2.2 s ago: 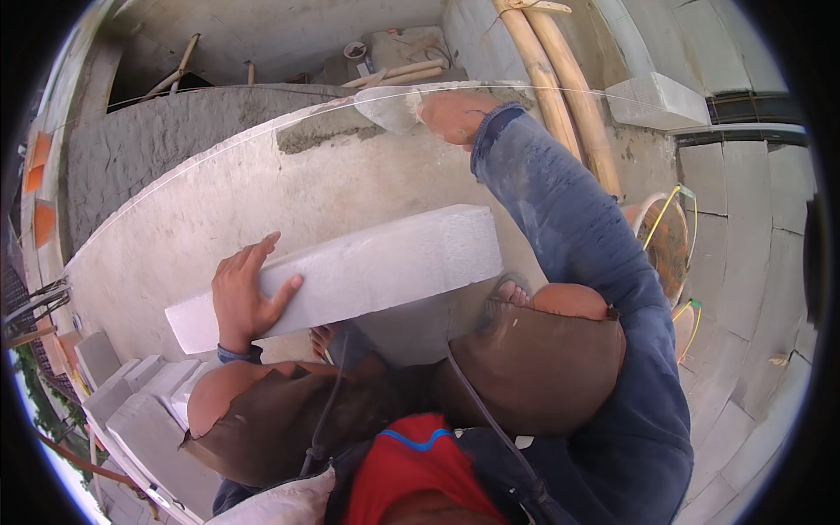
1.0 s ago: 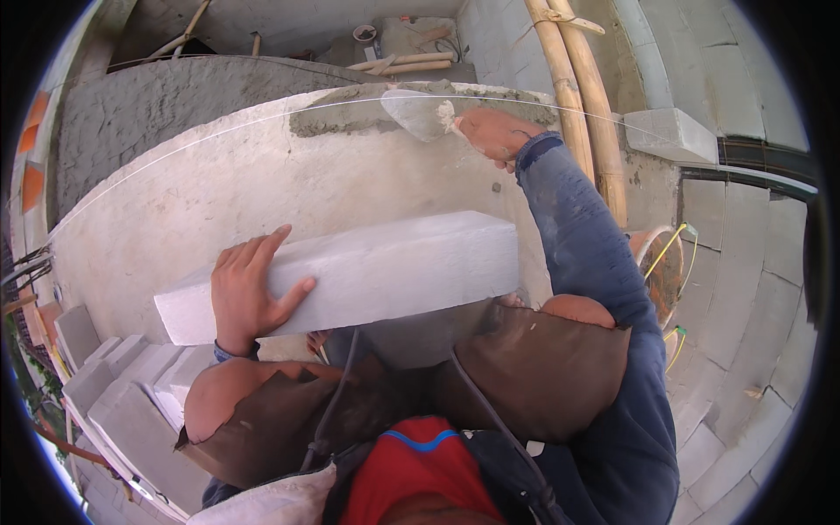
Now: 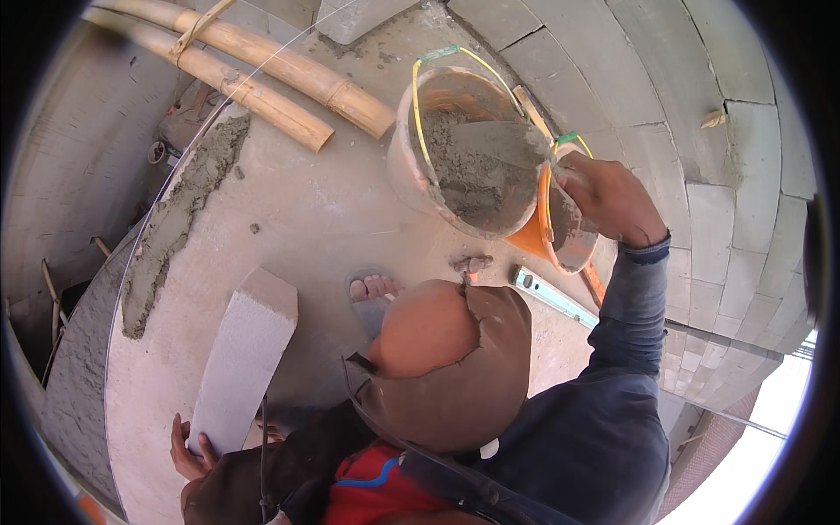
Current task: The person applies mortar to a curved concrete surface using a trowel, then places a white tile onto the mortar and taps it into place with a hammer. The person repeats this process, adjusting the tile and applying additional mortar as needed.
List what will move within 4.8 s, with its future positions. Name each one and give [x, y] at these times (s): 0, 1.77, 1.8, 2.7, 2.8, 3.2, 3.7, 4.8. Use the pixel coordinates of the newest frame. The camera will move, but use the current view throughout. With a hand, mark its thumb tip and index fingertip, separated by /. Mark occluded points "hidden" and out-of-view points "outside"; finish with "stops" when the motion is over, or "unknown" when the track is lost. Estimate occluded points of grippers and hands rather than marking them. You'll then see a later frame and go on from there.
metal trowel with wooden handle: [514, 147] [242, 113] [242, 112] [229, 190] [219, 201] [183, 233] [494, 98] [478, 196]
left hand: [201, 433]/[176, 415] [209, 428]/[178, 415] [209, 427]/[178, 414] [209, 428]/[177, 414] [209, 427]/[178, 413] [211, 428]/[179, 415] [207, 433]/[178, 417] [184, 436]/[165, 423]
right hand: [564, 179]/[565, 167] [284, 113]/[274, 95] [286, 112]/[275, 92] [250, 185]/[250, 202] [240, 196]/[241, 213] [206, 228]/[223, 221] [545, 176]/[543, 155] [520, 205]/[521, 197]

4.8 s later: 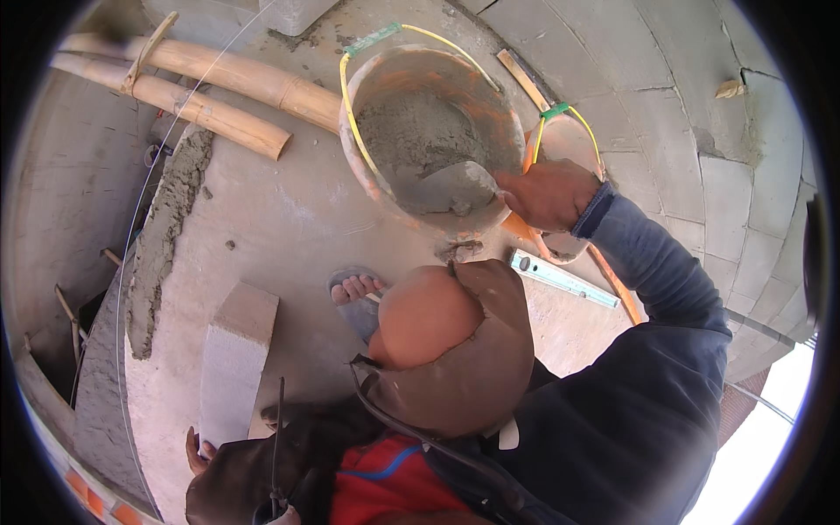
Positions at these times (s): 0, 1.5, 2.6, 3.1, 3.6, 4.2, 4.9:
metal trowel with wooden handle: [462, 188] [162, 263] [143, 336] [154, 280] [146, 321] [144, 234] [195, 149]
left hand: [201, 439]/[185, 427] [215, 429]/[193, 421] [213, 440]/[190, 434] [214, 436]/[191, 431] [218, 433]/[192, 428] [218, 430]/[195, 422] [234, 434]/[212, 425]
right hand: [510, 197]/[512, 186] [173, 251]/[188, 250] [149, 335]/[163, 319] [163, 283]/[181, 266] [159, 321]/[165, 302] [182, 231]/[176, 210] [234, 157]/[215, 138]

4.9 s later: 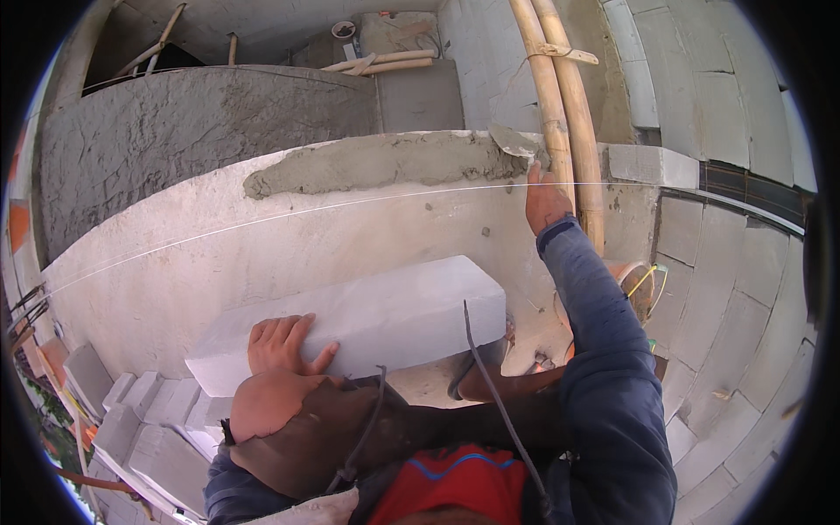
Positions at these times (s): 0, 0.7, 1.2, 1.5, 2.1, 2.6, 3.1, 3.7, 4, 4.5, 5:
metal trowel with wooden handle: [520, 146] [421, 163] [645, 335] [625, 317] [594, 339] [608, 362] [534, 184] [513, 175] [538, 185] [474, 174] [396, 179]
left hand: [330, 348]/[309, 319] [325, 347]/[311, 318] [301, 336]/[289, 310] [285, 319]/[273, 294] [277, 317]/[265, 294] [301, 337]/[290, 308] [308, 341]/[303, 318] [312, 349]/[310, 327] [312, 349]/[312, 327] [307, 347]/[309, 326] [305, 342]/[309, 321]
right hand: [537, 191]/[539, 164] [460, 229]/[457, 198] [631, 376]/[641, 365] [615, 340]/[617, 338] [600, 364]/[595, 371] [618, 383]/[602, 390] [547, 217]/[552, 207] [524, 204]/[528, 209] [544, 208]/[534, 218] [484, 200]/[477, 218] [425, 203]/[428, 210]

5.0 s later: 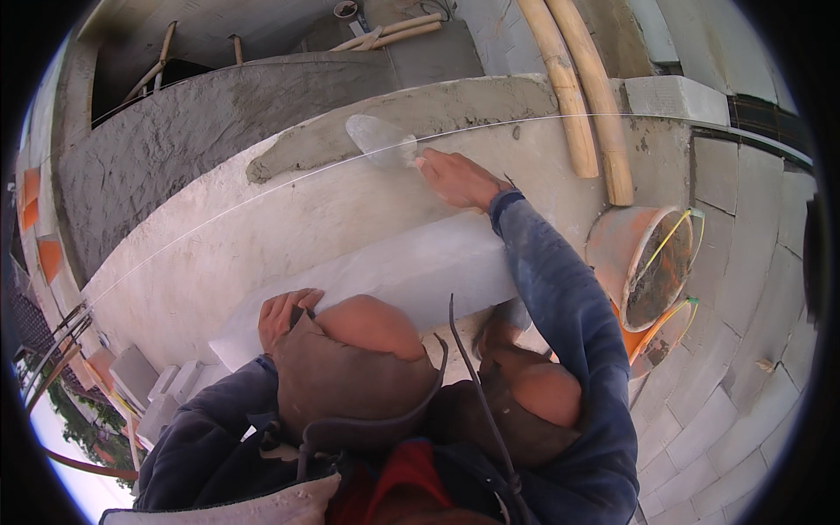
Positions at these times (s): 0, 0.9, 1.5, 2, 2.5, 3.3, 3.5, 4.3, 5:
metal trowel with wooden handle: [388, 142] [550, 175] [667, 313] [638, 325] [635, 323] [628, 385] [634, 408] [577, 474] [378, 448]
orange bucket with yellow handle: [659, 333] [659, 333] [659, 333] [659, 333] [659, 333] [659, 387] [681, 408] outside [337, 418]
left hand: [316, 315]/[317, 294] [323, 317]/[319, 290] [322, 283]/[318, 256] [302, 292]/[288, 267] [583, 280]/[585, 254] [684, 388]/[672, 372] [708, 399]/[691, 389] unknown
right hand: [421, 161]/[429, 168] [575, 222]/[583, 210] [645, 349]/[654, 348] [630, 339]/[630, 336] [626, 345]/[623, 341] [615, 402]/[617, 398] [623, 439]/[623, 434] [575, 507]/[586, 477] [478, 478]/[458, 464]

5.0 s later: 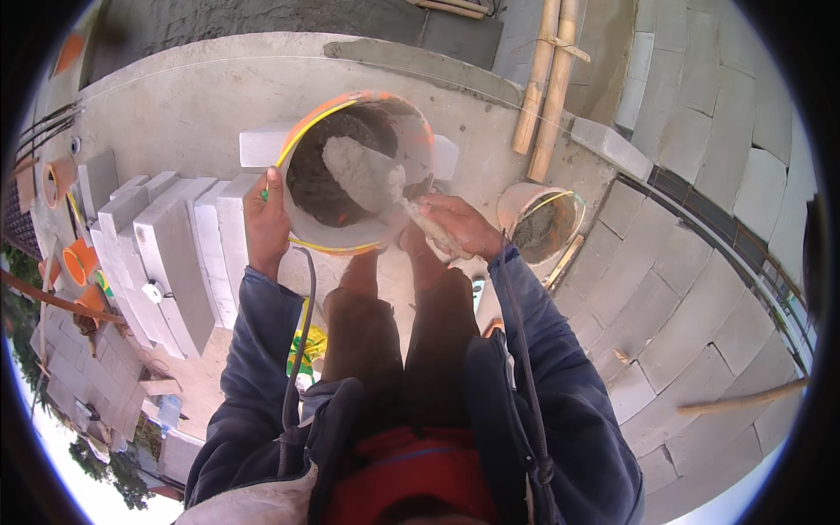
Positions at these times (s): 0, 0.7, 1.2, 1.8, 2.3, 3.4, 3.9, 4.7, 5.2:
metal trowel with wooden handle: [378, 182] [420, 51] [489, 85] [533, 104] [530, 88] [386, 182] [488, 78] [521, 91] [397, 162]
orange bucket with yellow handle: [354, 171] [338, 178] [338, 192] [332, 194] [358, 166] [365, 161] [379, 157] [369, 159] [345, 163]
left hand: [271, 169]/[297, 176] [246, 208]/[265, 201] [245, 238]/[258, 228] [236, 231]/[247, 227] [284, 187]/[301, 192] [308, 162]/[315, 180] [313, 178]/[325, 194] [286, 183]/[296, 187] [274, 170]/[290, 182]
right hand: [423, 210]/[408, 215] [441, 55]/[442, 51] [507, 94]/[507, 88] [536, 108]/[535, 100] [557, 112]/[551, 103] [427, 184]/[420, 192] [515, 95]/[512, 85] [539, 106]/[539, 100] [428, 184]/[426, 165]

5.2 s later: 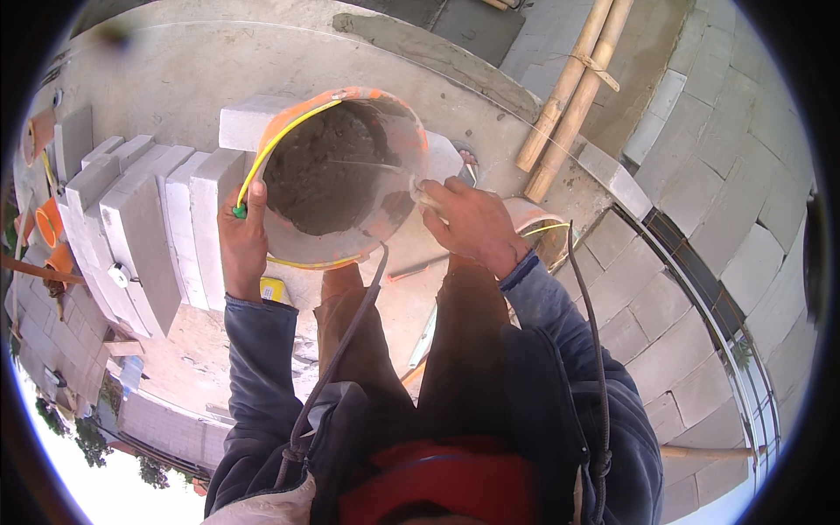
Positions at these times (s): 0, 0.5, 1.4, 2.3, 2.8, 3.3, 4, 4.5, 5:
metal trowel with wooden handle: [396, 176] [247, 136] [161, 87] stops
white lightweight concrete block: [252, 125] [252, 125] [252, 125] [391, 170] [449, 216] [469, 236] [481, 237] [461, 233] [429, 224]
orange bucket with yellow handle: [337, 176] [212, 185] [177, 94] stops
left hand: [253, 179]/[271, 190] [131, 256]/[152, 227] [232, 143]/[212, 145] [263, 192]/[236, 180] [446, 369]/[418, 317] [438, 179]/[436, 181] [407, 285]/[399, 270] [368, 223]/[371, 235] [354, 193]/[344, 214]
right hand: [429, 213]/[429, 189] [417, 227]/[421, 218] [388, 202]/[396, 161] [392, 193]/[422, 156] [480, 189]/[476, 181] [507, 209]/[492, 202] [492, 216]/[477, 213] [459, 248]/[471, 217] [433, 245]/[424, 225]

